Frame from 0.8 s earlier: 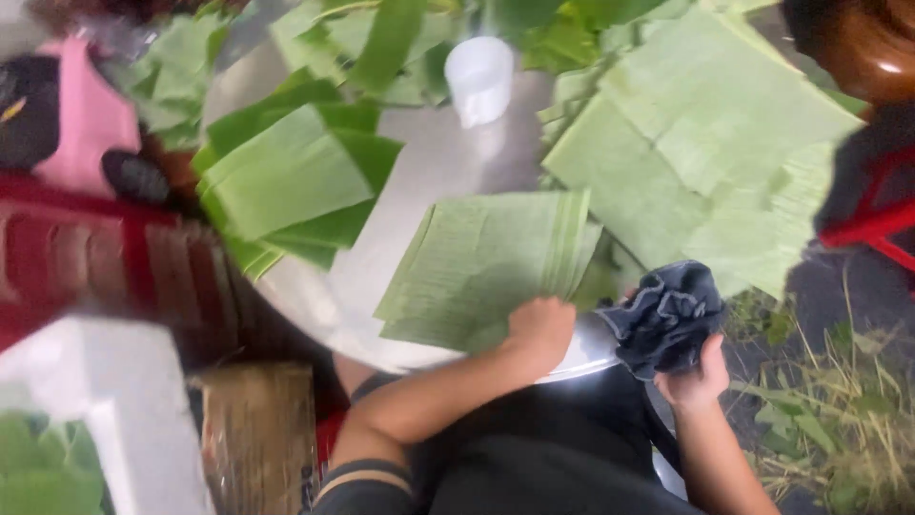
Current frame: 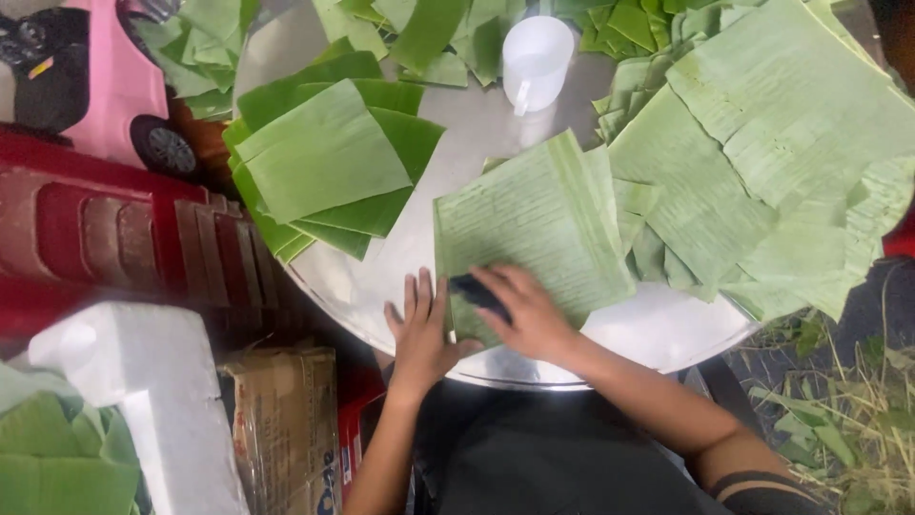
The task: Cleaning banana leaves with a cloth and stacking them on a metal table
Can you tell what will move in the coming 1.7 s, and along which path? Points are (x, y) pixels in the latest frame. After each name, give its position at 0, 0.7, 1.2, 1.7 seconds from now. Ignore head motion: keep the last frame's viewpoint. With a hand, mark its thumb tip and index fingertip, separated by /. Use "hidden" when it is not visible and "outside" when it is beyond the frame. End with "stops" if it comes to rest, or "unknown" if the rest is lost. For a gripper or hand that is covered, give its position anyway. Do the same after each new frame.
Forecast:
dark blue cloth: (478, 295) (457, 188) (460, 241) (449, 224)
pale green banana leaf sheet: (526, 240) (510, 246) (506, 263) (508, 268)
left hand: (480, 350)/(441, 278) (478, 358)/(444, 286) (454, 317)/(427, 255) (456, 321)/(420, 233)
right hand: (483, 315)/(474, 274) (440, 209)/(431, 192) (448, 251)/(430, 234) (446, 221)/(440, 198)

